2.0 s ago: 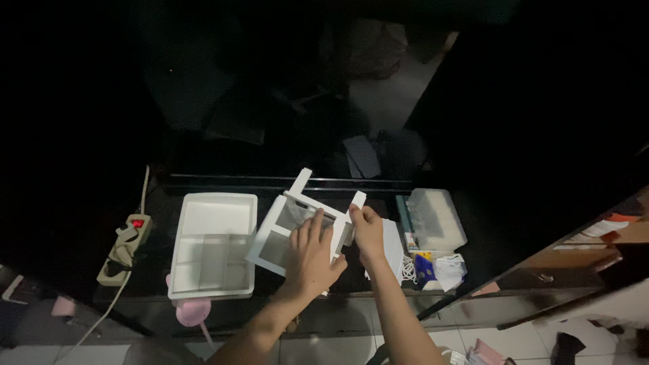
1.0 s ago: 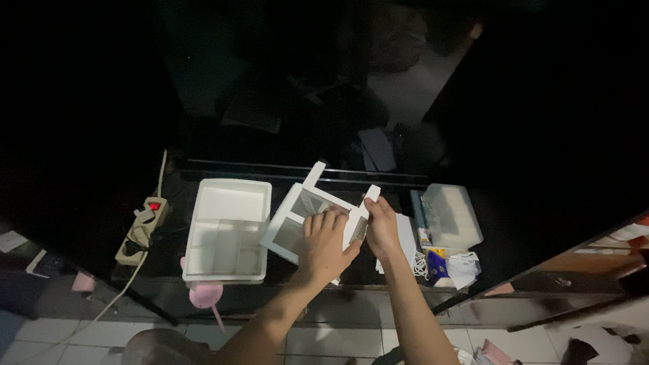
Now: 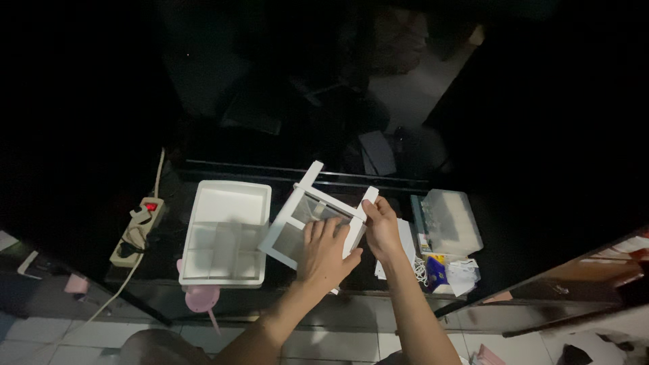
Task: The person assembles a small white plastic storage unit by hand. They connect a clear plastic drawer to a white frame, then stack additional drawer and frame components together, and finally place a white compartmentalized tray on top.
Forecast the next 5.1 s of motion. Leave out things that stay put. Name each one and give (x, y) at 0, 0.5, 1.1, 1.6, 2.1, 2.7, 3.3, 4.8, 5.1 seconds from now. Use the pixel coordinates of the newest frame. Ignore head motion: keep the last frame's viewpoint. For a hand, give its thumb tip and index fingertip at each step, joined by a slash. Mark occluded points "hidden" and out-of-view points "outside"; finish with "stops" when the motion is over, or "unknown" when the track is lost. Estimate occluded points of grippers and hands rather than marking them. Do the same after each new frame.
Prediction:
white plastic frame with legs: (335, 198) (337, 198) (335, 198) (328, 207) (318, 191) (359, 225) (347, 221) (334, 195) (334, 203)
white drawer unit base: (306, 240) (306, 242) (306, 241) (299, 258) (295, 262) (299, 264) (310, 254) stops
clear plastic drawer: (319, 216) (319, 216) (319, 217) (313, 232) (309, 237) (310, 239) (317, 233) (314, 227) (314, 227)
left hand: (360, 253)/(347, 228) (359, 253)/(345, 228) (358, 255)/(346, 227) (351, 272)/(339, 243) (340, 286)/(328, 258) (345, 272)/(334, 248) (325, 205)/(334, 208) (356, 250)/(348, 221) (355, 251)/(349, 222)
right hand: (367, 200)/(363, 200) (369, 201)/(366, 200) (368, 203)/(365, 198) (363, 219)/(362, 210) (350, 244)/(352, 227) (419, 197)/(406, 223) (401, 196)/(395, 199) (367, 221)/(371, 225) (365, 224)/(368, 227)

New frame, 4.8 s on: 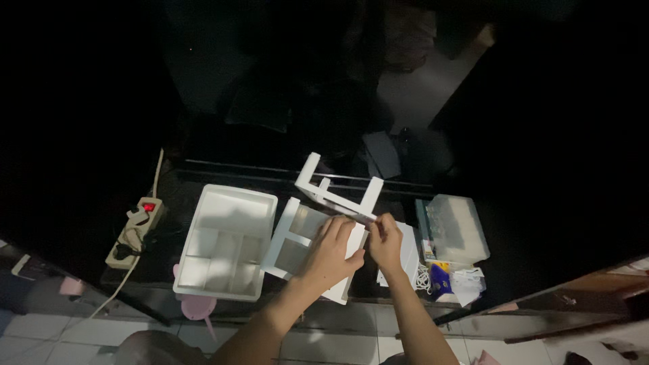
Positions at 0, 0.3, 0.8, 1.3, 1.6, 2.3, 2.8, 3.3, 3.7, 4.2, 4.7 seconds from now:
white drawer unit base: (312, 249) (314, 251) (313, 250) (312, 246) (311, 244) (311, 244) (328, 237) (334, 234) (343, 246) stops
clear plastic drawer: (318, 227) (319, 227) (318, 226) (317, 222) (316, 219) (319, 220) (335, 213) (336, 208) (343, 222) stops
left hand: (360, 252)/(353, 222) (359, 253)/(354, 224) (361, 251)/(351, 217) (362, 247)/(351, 212) (363, 247)/(348, 225) (367, 252)/(350, 214) (314, 278)/(324, 203) (322, 272)/(312, 208) (331, 285)/(318, 213) (316, 287)/(311, 205) (318, 287)/(305, 208)
right hand: (372, 222)/(376, 226) (370, 225)/(372, 229) (368, 230)/(369, 230) (372, 209)/(365, 205) (367, 202)/(363, 202) (369, 205)/(364, 201) (373, 192)/(367, 187) (330, 191)/(324, 177) (319, 212)/(327, 193) (313, 251)/(323, 198) (314, 225)/(325, 201)

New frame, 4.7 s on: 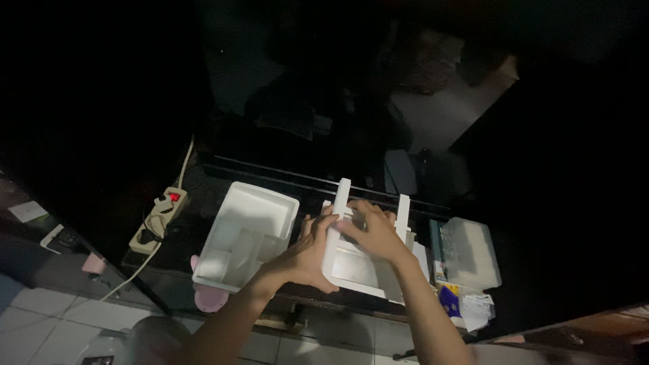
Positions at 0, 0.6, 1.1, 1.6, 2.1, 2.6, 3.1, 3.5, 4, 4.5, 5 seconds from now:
white plastic frame with legs: (370, 213) (378, 217) (396, 219) (388, 217) (380, 221) (377, 217) (382, 213) (393, 215) (400, 215) (404, 217) (406, 214)
white drawer unit base: (365, 257) (366, 259) (381, 267) (373, 262) (365, 263) (366, 258) (364, 256) (369, 250) (370, 253) (377, 258) (380, 251)
clear plastic drawer: (366, 234) (361, 237) (388, 240) (380, 236) (373, 241) (366, 231) (347, 209) (348, 212) (340, 206) (343, 204) (344, 201)
left hand: (334, 290)/(331, 212) (338, 253)/(308, 211) (336, 226)/(337, 218) (330, 236)/(341, 223) (325, 226)/(329, 226) (342, 234)/(335, 222) (388, 262)/(379, 239) (408, 264)/(398, 241) (415, 297)/(413, 243) (385, 307)/(432, 236) (392, 302)/(428, 236)
right hand: (338, 229)/(348, 208) (374, 213)/(379, 216) (456, 238)/(444, 239) (440, 236)/(433, 233) (434, 225)/(423, 232) (435, 228)/(425, 226) (413, 223)/(404, 228) (426, 221)/(420, 239) (433, 231)/(425, 233) (439, 235)/(431, 236) (428, 249)/(434, 236)

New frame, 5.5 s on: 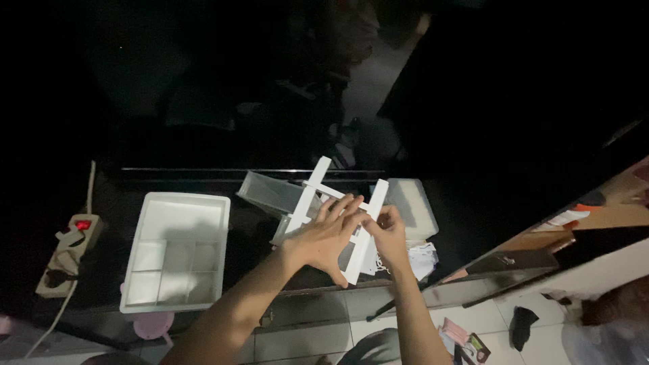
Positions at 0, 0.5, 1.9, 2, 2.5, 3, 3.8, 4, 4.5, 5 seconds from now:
white plastic frame with legs: (343, 196) (334, 199) (328, 181) (327, 178) (323, 184) (323, 210) (319, 227) (310, 228) (292, 224) (282, 233)
white drawer unit base: (322, 238) (320, 253) (306, 241) (304, 237) (304, 244) (308, 269) (307, 291) (304, 290) (286, 269) (271, 276)
clear plastic drawer: (274, 196) (265, 216) (311, 210) (310, 206) (305, 213) (303, 245) (298, 272) (290, 273) (282, 246) (266, 256)
left hand: (343, 286)/(361, 213) (292, 218)/(257, 196) (283, 258)/(293, 175) (281, 253)/(294, 173) (288, 270)/(288, 182) (278, 302)/(281, 209) (284, 328)/(288, 246) (301, 333)/(285, 261) (243, 213)/(226, 188) (226, 220)/(228, 198)
right hand: (364, 219)/(371, 213) (359, 211)/(365, 210) (322, 232)/(334, 190) (319, 232)/(332, 185) (314, 247)/(317, 175) (294, 268)/(309, 206) (343, 215)/(366, 205) (353, 219)/(357, 222) (347, 210)/(349, 208) (325, 242)/(346, 212)

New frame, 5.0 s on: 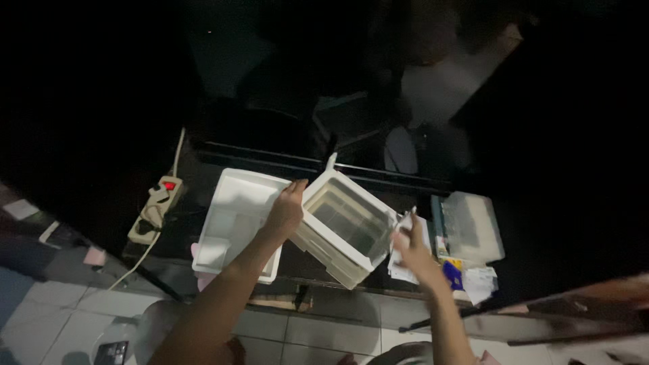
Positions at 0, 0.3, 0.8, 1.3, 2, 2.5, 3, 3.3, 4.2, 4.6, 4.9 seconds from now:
white compartment tray: (241, 223) (241, 223) (248, 220) (237, 205) (186, 178) (227, 214) (249, 242) (266, 243) (322, 190) (412, 155) (391, 187)
white drawer unit base: (342, 248) (336, 246) (324, 233) (340, 245) (340, 245) (340, 245) (340, 245) (340, 245) (340, 245) (340, 245) (347, 241)
clear plastic drawer: (346, 227) (343, 226) (337, 215) (345, 227) stops
clear plastic drawer: hidden hidden hidden (272, 240) (261, 214) (356, 198) (359, 198) (365, 200) (390, 206) (390, 206) (332, 195)
left hand: (299, 195)/(305, 175) (252, 201)/(240, 186) (221, 205)/(214, 209) (206, 210)/(202, 214) (162, 206)/(173, 203) (217, 242)/(214, 229) (215, 254)/(228, 257) (229, 250)/(238, 259) (305, 218)/(299, 203) (329, 193)/(313, 166) (314, 202)/(315, 180)
right hand: (388, 233)/(412, 210) (383, 255)/(389, 240) (385, 239)/(396, 220) (286, 260)/(298, 251) (305, 229)/(305, 224) (405, 190)/(405, 183) (402, 180)/(405, 180) (408, 182)/(407, 185) (361, 256)/(398, 221) (446, 202)/(447, 199) (440, 209)/(439, 214)

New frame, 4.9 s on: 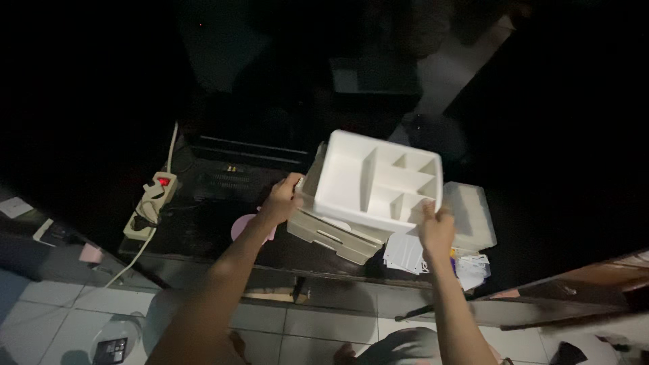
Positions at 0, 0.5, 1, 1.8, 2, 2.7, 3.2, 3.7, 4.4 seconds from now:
white compartment tray: (378, 181) (354, 189) (354, 189) (354, 190) (353, 189) (344, 199) (346, 201) (360, 181) (364, 169)
white plastic frame with legs: (330, 211) (344, 240) (342, 240) (343, 242) (342, 241) (336, 251) (297, 240) (322, 239) (342, 232)
white drawer unit base: (335, 236) (332, 262) (332, 268) (333, 267) (333, 265) (336, 276) (293, 287) (292, 286) (319, 279)
clear plastic drawer: (337, 225) (337, 252) (337, 253) (337, 254) (337, 252) (343, 262) (304, 262) (312, 261) (335, 255)
clear plastic drawer: (319, 193) (343, 236) (342, 237) (342, 239) (342, 238) (349, 247) (309, 237) (334, 227) (353, 220)
left hand: (303, 200)/(303, 178) (312, 237)/(300, 215) (295, 228)/(293, 208) (304, 228)/(296, 212) (303, 227)/(297, 213) (310, 256)/(302, 242) (282, 206)/(287, 204) (312, 207)/(308, 196) (334, 203)/(319, 181)
right hand: (428, 201)/(426, 206) (407, 198)/(406, 204) (405, 198)/(406, 205) (406, 198)/(408, 208) (405, 198)/(407, 211) (402, 188)/(428, 184) (307, 251)/(317, 235) (357, 212)/(362, 195) (358, 177)/(352, 166)

